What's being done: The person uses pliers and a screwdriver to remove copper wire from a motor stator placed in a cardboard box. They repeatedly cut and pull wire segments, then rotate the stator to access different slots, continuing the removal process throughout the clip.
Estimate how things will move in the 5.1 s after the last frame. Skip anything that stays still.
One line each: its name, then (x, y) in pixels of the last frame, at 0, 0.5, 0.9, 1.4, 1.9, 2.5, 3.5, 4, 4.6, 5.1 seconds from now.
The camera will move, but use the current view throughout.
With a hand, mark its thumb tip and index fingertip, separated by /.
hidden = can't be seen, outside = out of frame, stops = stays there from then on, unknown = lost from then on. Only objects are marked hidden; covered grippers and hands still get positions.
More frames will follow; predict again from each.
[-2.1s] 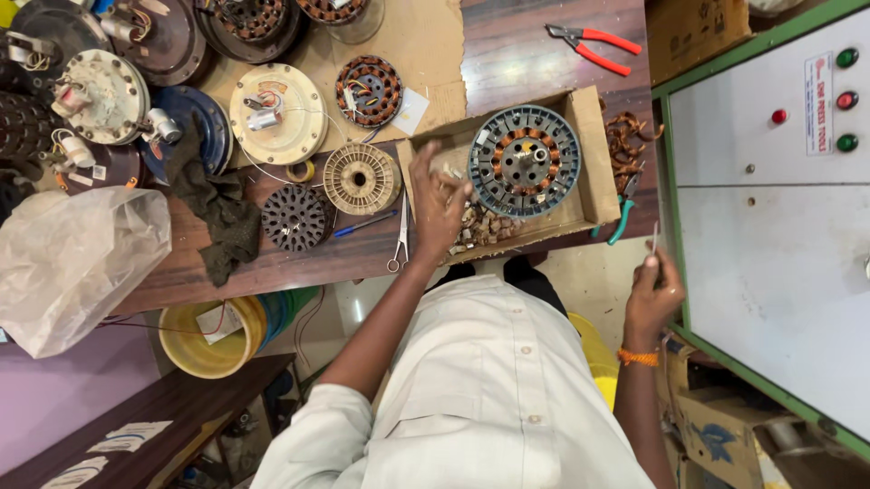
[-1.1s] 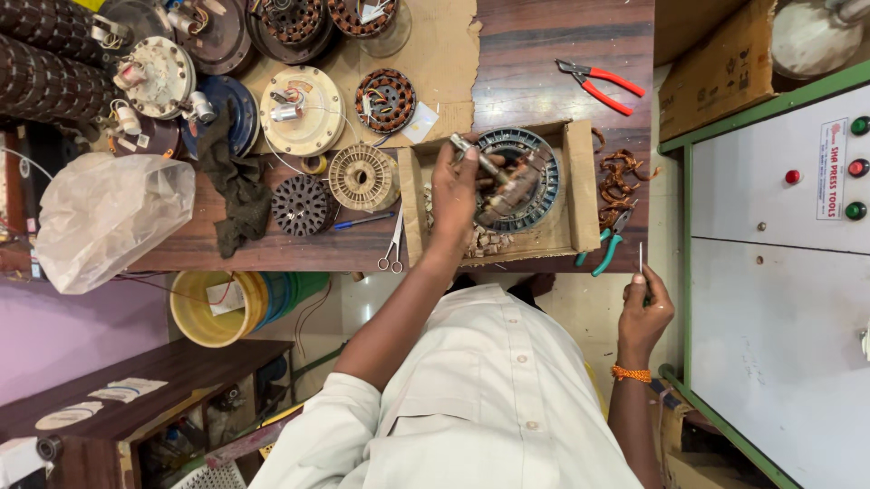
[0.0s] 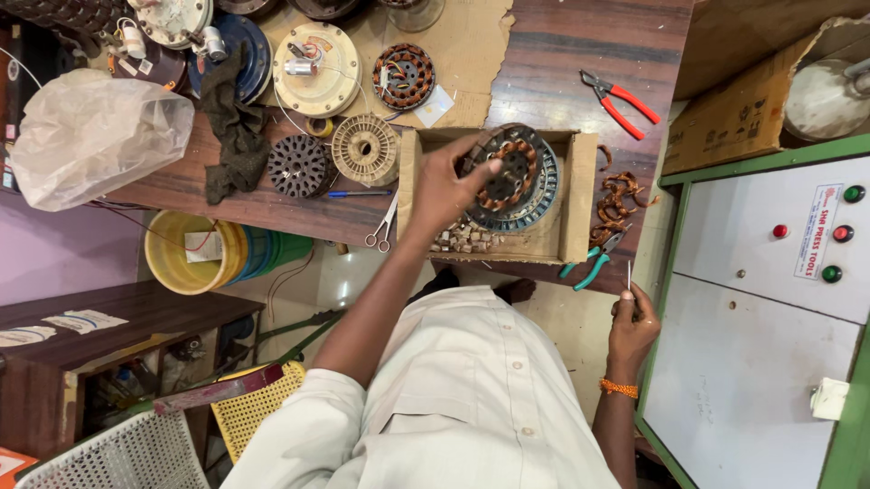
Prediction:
copper-wound motor stator: (502, 175) (508, 180) (509, 178) (507, 179) (517, 180) (521, 179) (516, 175) (516, 173) (522, 179) (528, 187)
green-handled screwdriver: (629, 280) (636, 291) (632, 303) (597, 221) (562, 166) (567, 170) (570, 165) (570, 170) (567, 179) (565, 186)
left hand: (496, 167)/(489, 141) (519, 138)/(520, 146) (522, 154)/(512, 123) (479, 124)/(490, 123) (507, 133)/(511, 128) (510, 136)/(520, 132) (509, 133)/(517, 127) (508, 128)/(516, 122) (510, 136)/(518, 126) (518, 145)/(522, 140)
right hand: (624, 293)/(628, 284) (632, 298)/(632, 287) (629, 309)/(627, 300) (594, 231)/(599, 210) (567, 174)/(562, 159) (571, 172)/(566, 160) (569, 169)/(563, 153) (573, 179)/(571, 164) (571, 189)/(570, 180) (573, 200)/(571, 182)

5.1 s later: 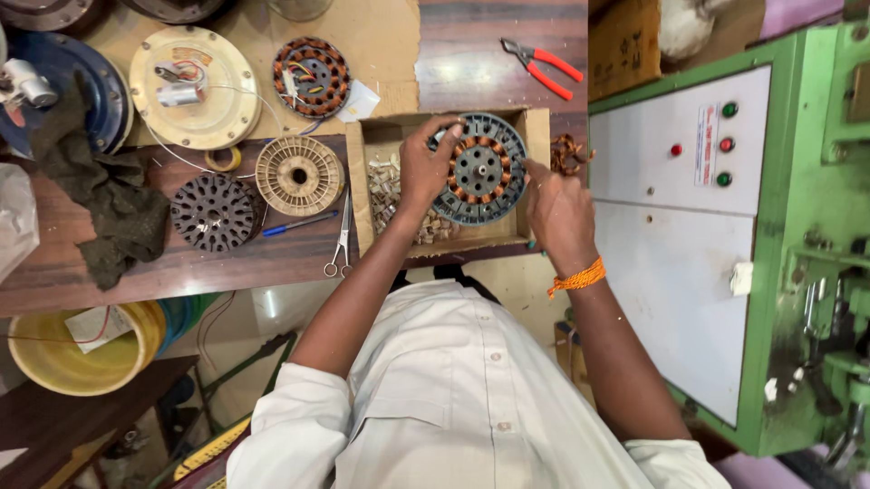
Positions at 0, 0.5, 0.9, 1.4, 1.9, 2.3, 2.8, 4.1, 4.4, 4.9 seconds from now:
copper-wound motor stator: (480, 170) (479, 168) (476, 168) (475, 165) (476, 166) (478, 162) (478, 161) (476, 159) (476, 150) (468, 142)
green-handled screwdriver: (525, 166) (533, 174) (524, 194) (519, 194) (524, 193) hidden hidden (502, 231) (525, 226) (532, 219)
shallow cardboard box: (450, 185) (450, 185) (450, 185) (450, 185) (450, 185) (450, 185) (450, 185) (452, 180) (465, 170) (465, 164)
round blue slotted stand: (478, 174) (478, 174) (478, 174) (478, 174) (478, 174) (478, 174) (478, 174) (472, 169) (474, 161) (469, 153)
left hand: (461, 130)/(460, 122) (460, 127)/(459, 118) (456, 126)/(452, 113) (451, 125)/(431, 90) (450, 123)/(436, 98) (450, 124)/(418, 97) (446, 121)/(442, 118) (475, 109)/(473, 77) (447, 108)/(421, 76) (441, 94)/(435, 77)
right hand: (536, 178)/(529, 160) (537, 180)/(531, 164) (533, 199)/(525, 189) (521, 207)/(523, 185) (525, 196)/(530, 180) (524, 194)/(526, 178) (529, 198)/(525, 197) (503, 235)/(506, 220) (533, 229)/(529, 224) (537, 223)/(533, 216)

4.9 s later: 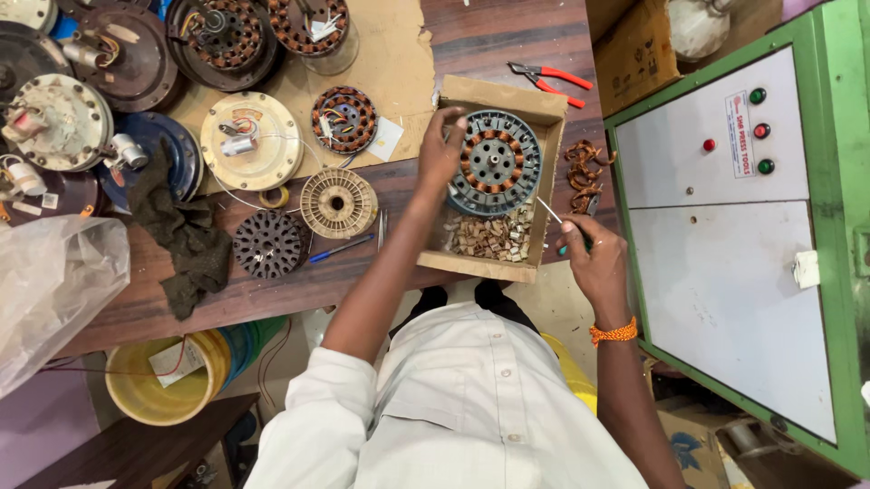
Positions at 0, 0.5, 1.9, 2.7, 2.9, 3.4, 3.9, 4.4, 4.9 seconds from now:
copper-wound motor stator: (492, 160) (493, 173) (496, 178) (497, 173) (492, 171) (493, 172) (494, 172) (499, 167) (499, 165)
green-handled screwdriver: (560, 221) (551, 178) (543, 171) (542, 166) (544, 172) (548, 185) (539, 175) (542, 159) (548, 162)
left hand: (462, 119)/(456, 106) (478, 134)/(458, 110) (475, 140)/(439, 101) (474, 140)/(435, 101) (470, 139)/(450, 105) (467, 139)/(469, 126) (460, 147)/(431, 122) stops
right hand: (565, 224)/(561, 219) (554, 180)/(555, 160) (548, 170)/(547, 160) (548, 175)/(544, 158) (550, 173)/(542, 162) (556, 193)/(551, 177) (545, 187)/(542, 166) (552, 170)/(544, 157) (553, 171)/(554, 160)

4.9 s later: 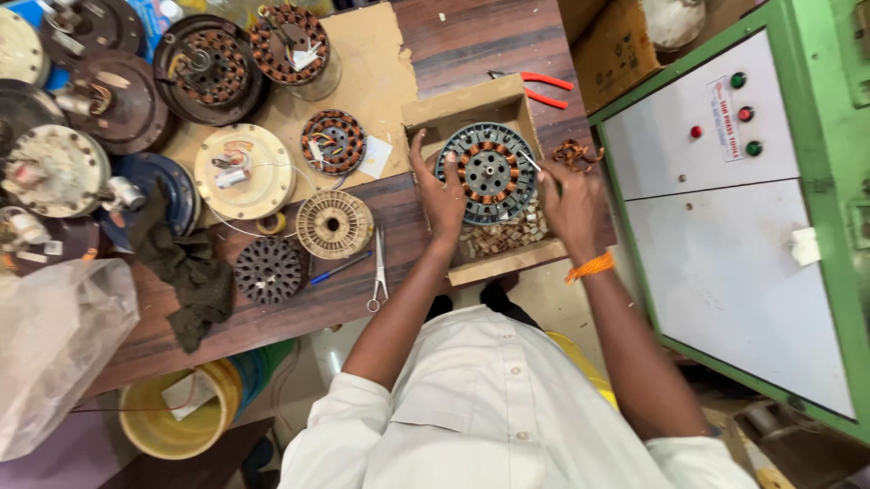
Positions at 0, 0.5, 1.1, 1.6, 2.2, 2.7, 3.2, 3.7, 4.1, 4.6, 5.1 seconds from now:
green-handled screwdriver: (536, 166) hidden hidden (540, 192) (539, 176) (550, 187) (536, 197) (534, 178) stops
left hand: (451, 155)/(420, 133) (469, 137)/(445, 101) (461, 153)/(420, 128) (461, 152)/(419, 129) (460, 150)/(419, 128) (457, 148)/(430, 131) (471, 138)/(477, 125) (466, 139)/(474, 133) (465, 138)/(471, 130) (460, 139)/(468, 131) (457, 138)/(465, 131)
right hand: (541, 174)/(541, 162) (545, 188)/(554, 186) (544, 187)/(543, 176) (545, 188)/(543, 168) (545, 189)/(543, 171) (556, 202)/(556, 187) (540, 204)/(542, 185) (540, 195)/(540, 168) (545, 183)/(540, 170) (541, 180)/(541, 175) (533, 172)/(543, 178)

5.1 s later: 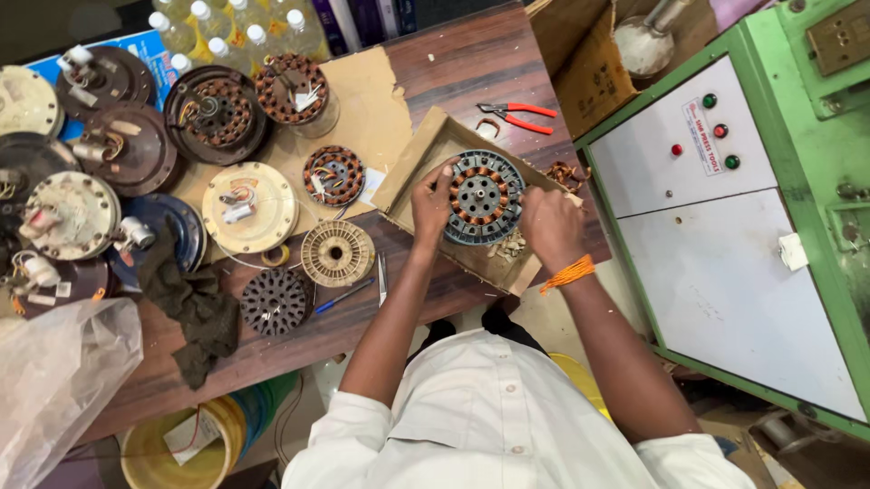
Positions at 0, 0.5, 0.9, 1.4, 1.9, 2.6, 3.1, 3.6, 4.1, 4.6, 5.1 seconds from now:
copper-wound motor stator: (478, 196) (478, 199) (475, 198) (470, 198) (460, 198) (457, 201) (447, 204) (450, 208) (465, 205) (470, 203) (473, 204)
green-handled screwdriver: (530, 199) (530, 199) (523, 197) (513, 194) (504, 191) (558, 237) (576, 275) (572, 245) (539, 215) (539, 221) (526, 211)
left hand: (451, 168)/(458, 161) (448, 169)/(456, 162) (443, 169)/(451, 163) (440, 169)/(447, 163) (430, 167)/(437, 160) (427, 172)/(433, 166) (412, 173)/(424, 169) (410, 176)/(422, 174) (424, 176)/(438, 174) (429, 173)/(444, 172) (434, 189)/(416, 170)
right hand: (525, 196)/(535, 201) (532, 208)/(535, 202) (526, 206)/(525, 193) (520, 197)/(518, 197) (512, 204)/(503, 189) (560, 241)/(557, 229) (577, 278)/(574, 271) (573, 247)/(567, 237) (543, 219)/(531, 200) (545, 224)/(534, 209) (533, 219)/(523, 204)

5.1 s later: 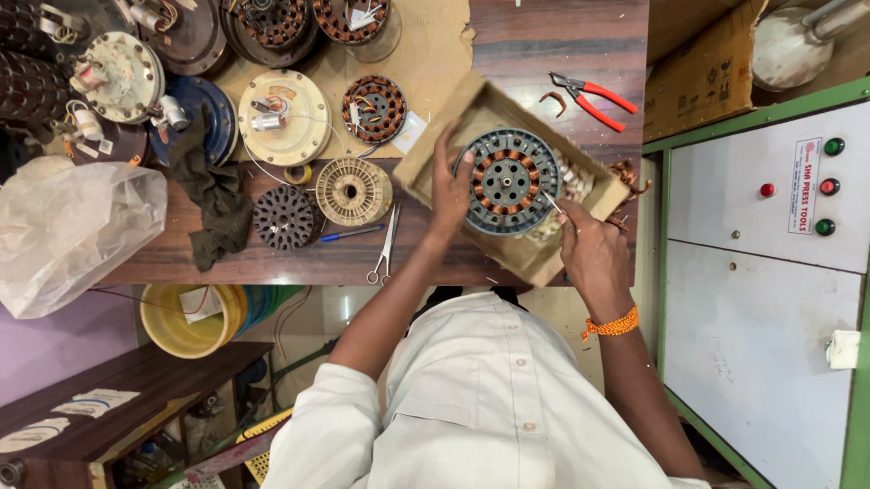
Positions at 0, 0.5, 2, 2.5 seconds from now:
copper-wound motor stator: (507, 182) (511, 185) (446, 185) (441, 186)
green-handled screwdriver: (559, 209) (557, 201) hidden (676, 350)
shallow cardboard box: (510, 179) (512, 179) (474, 191) (474, 191)
round blue slotted stand: (510, 186) (512, 189) (478, 199) (478, 199)
left hand: (470, 154)/(459, 126) (503, 139)/(511, 134) (448, 139)/(452, 136) (414, 273)/(414, 280)
right hand: (563, 219)/(559, 200) (562, 222)/(560, 201) (547, 279)/(552, 258) (674, 356)/(670, 349)

